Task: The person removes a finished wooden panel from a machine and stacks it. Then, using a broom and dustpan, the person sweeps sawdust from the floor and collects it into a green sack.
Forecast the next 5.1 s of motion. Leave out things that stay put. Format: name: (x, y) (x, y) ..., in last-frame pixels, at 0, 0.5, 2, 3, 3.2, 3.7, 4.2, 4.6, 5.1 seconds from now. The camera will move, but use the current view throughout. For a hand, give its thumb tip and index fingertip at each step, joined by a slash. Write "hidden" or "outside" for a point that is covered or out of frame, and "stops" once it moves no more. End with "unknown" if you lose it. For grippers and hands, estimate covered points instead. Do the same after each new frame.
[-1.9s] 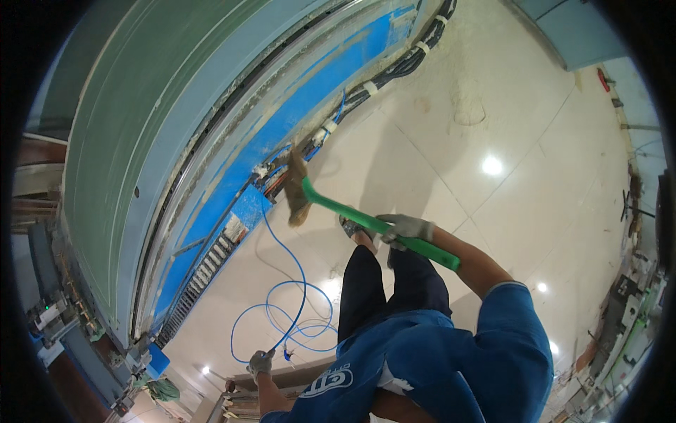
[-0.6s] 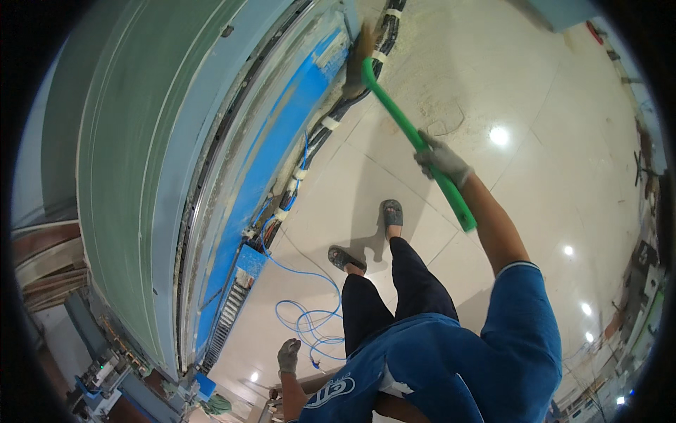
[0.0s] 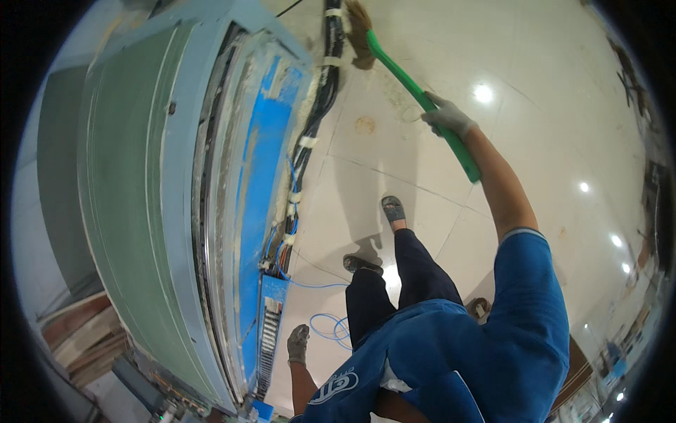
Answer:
green-handled straw broom: (407, 82) (473, 224) (402, 26) (435, 102) (391, 121) (343, 108) (358, 18) (383, 27) (399, 78)
taped black cable bundle: (325, 95) (325, 95) (330, 79) (312, 61) stops
left hand: (306, 328)/(304, 324) (284, 266)/(284, 267) (339, 91)/(325, 87) (318, 57)/(309, 50) (319, 54)/(313, 50) (322, 55)/(315, 51) (317, 55)/(312, 53) (320, 52)/(315, 51) (315, 53)/(310, 53)
right hand: (425, 122)/(427, 102) (462, 245)/(462, 244) (405, 65)/(420, 59) (480, 159)/(490, 153) (473, 145)/(472, 131) (364, 105)/(371, 107) (418, 10)/(417, 7) (450, 50)/(442, 36) (474, 102)/(466, 88)

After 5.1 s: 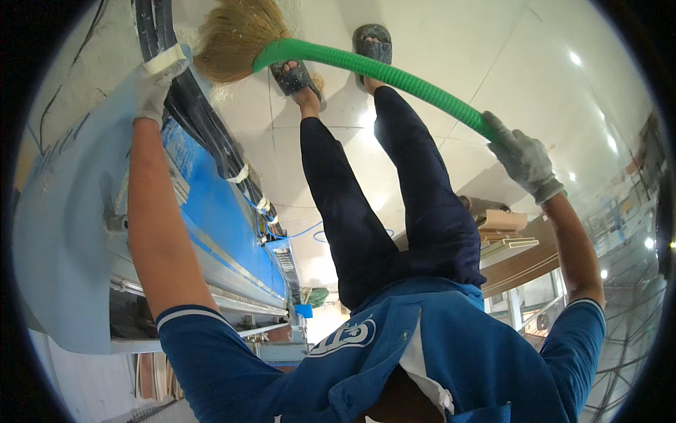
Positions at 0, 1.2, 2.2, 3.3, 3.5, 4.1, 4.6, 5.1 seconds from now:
green-handled straw broom: (354, 63) (298, 8) outside outside (513, 4) hidden hidden hidden
taped black cable bundle: (173, 76) (171, 76) (171, 75) (167, 51) (171, 49) (181, 20) (190, 2) (192, 12)
left hand: (178, 62)/(172, 57) (183, 62)/(170, 58) (186, 66)/(175, 61) (192, 67)/(175, 55) (198, 68)/(180, 54) (209, 68)/(186, 58) (215, 71)/(193, 61) (215, 83)/(190, 76)
right hand: (494, 146)/(489, 112) outside outside (473, 102)/(477, 59) (547, 142)/(549, 118) unknown

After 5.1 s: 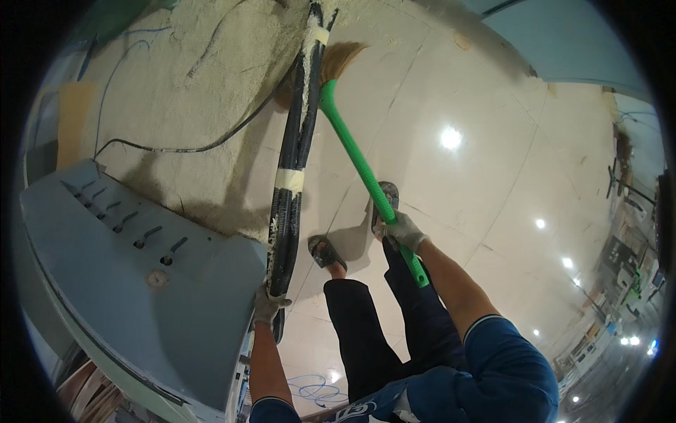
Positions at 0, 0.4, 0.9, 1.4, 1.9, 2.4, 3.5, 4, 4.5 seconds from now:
green-handled straw broom: (349, 143) (329, 149) (333, 136) (353, 147) (392, 2) outside (362, 34) (369, 52) (458, 74)
taped black cable bundle: (283, 238) (286, 231) (280, 161) (286, 163) (292, 150) (287, 149) (285, 131) stops
left hand: (288, 301)/(271, 283) (293, 283)/(274, 270) (292, 148)/(273, 140) (296, 150)/(291, 146) (300, 160)/(289, 155) (293, 169)/(281, 162) (288, 156)/(279, 150) stops
right hand: (375, 226)/(379, 216) (373, 211)/(375, 196) (397, 204)/(401, 196) (435, 234)/(442, 221) (420, 53)/(429, 43) (424, 71)/(425, 47) (392, 79)/(383, 63) (429, 123)/(430, 97) (461, 146)/(477, 123)

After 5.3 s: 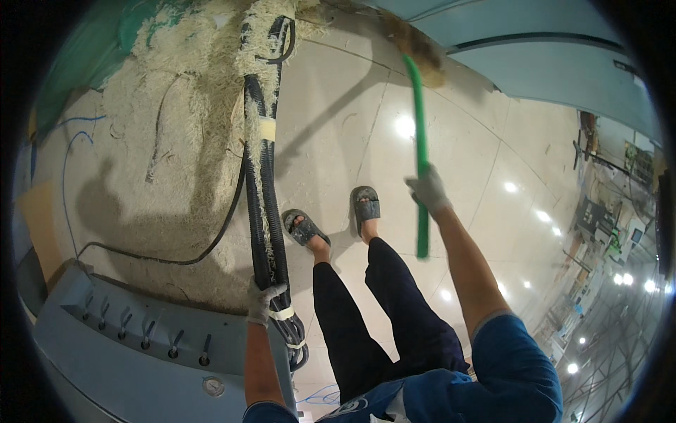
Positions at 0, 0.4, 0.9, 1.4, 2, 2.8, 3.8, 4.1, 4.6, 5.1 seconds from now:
green-handled straw broom: (420, 122) (312, 120) (329, 180) (360, 82) (308, 155) (356, 229) (300, 297) (285, 367) (133, 314) (220, 335)
taped black cable bundle: (268, 254) (267, 260) (265, 255) (270, 255) (267, 256) (275, 252) (282, 282) stops
left hand: (284, 287)/(270, 274) (281, 288)/(270, 274) (284, 287)/(268, 273) (284, 287)/(269, 273) (285, 287)/(270, 273) (289, 281)/(273, 271) outside outside stops
right hand: (406, 180)/(418, 172) (338, 174)/(338, 160) (417, 251)/(421, 238) (362, 147)/(371, 128) (399, 230)/(392, 203) (464, 300)/(453, 271) (466, 350)/(447, 310) (338, 368)/(321, 350) (157, 314)/(154, 303) (224, 328)/(226, 319)

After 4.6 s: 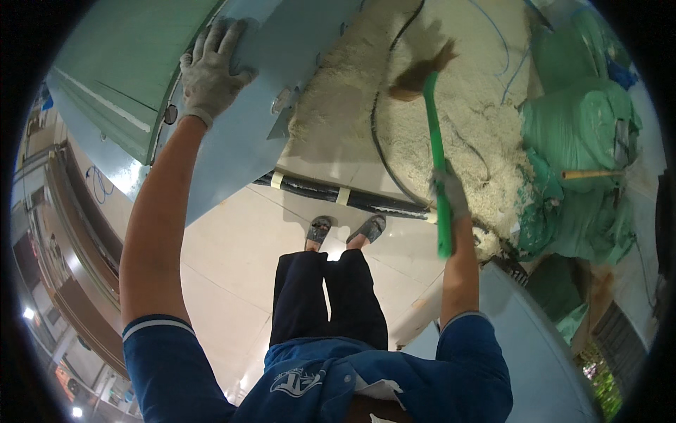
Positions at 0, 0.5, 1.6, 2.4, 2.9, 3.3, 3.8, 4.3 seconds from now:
green-handled straw broom: (434, 129) (352, 171) (387, 175) (404, 296) (364, 310) (340, 313) hidden hidden
left hand: (247, 66)/(243, 22) (249, 68)/(244, 22) (238, 75)/(238, 29) (256, 62)/(251, 16) (251, 59)/(245, 15) (247, 60)/(238, 18) (249, 67)/(235, 27) (395, 27)/(394, 3)
right hand: (432, 171)/(433, 166) (373, 190)/(369, 186) (409, 227)/(416, 204) (368, 352)/(383, 347) (336, 351)/(338, 350) (354, 341)/(356, 338) (447, 270)/(452, 267) (542, 202)/(537, 210)

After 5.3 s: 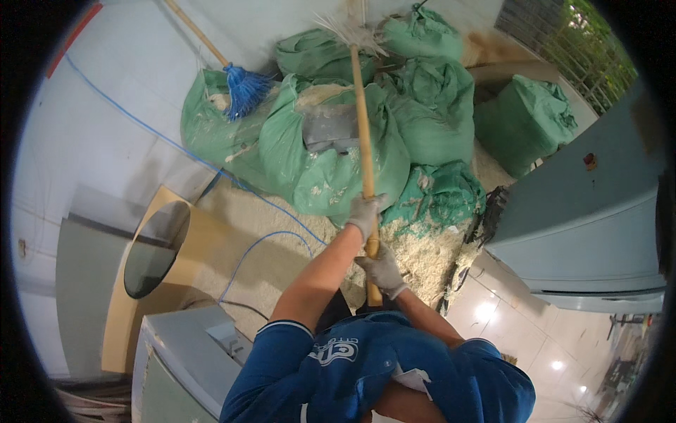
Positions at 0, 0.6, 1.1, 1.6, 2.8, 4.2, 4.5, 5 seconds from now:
wooden-handled broom with pale bristles: (362, 122) (263, 87) (154, 229) stops
grey dustpan: (332, 129) (329, 125) (338, 117) (372, 132) (437, 303) (441, 290) (430, 332) (407, 350)
crumpled dark green sack: (435, 197) (435, 197) (435, 197) (435, 197) (422, 206) (426, 190) stops
left hand: (386, 192)/(376, 195) (265, 141)/(259, 131) (335, 134)/(350, 143) (385, 162)/(391, 170) (419, 227)/(414, 222) (440, 194)/(445, 186) (407, 245)/(407, 234) (410, 236)/(411, 224)
right hand: (353, 257)/(362, 246) (336, 146)/(340, 152) (323, 146)/(330, 143) (404, 232)/(439, 214) (432, 324)/(431, 324) (436, 305)/(439, 308) (423, 344)/(424, 345) (399, 362)/(398, 362)

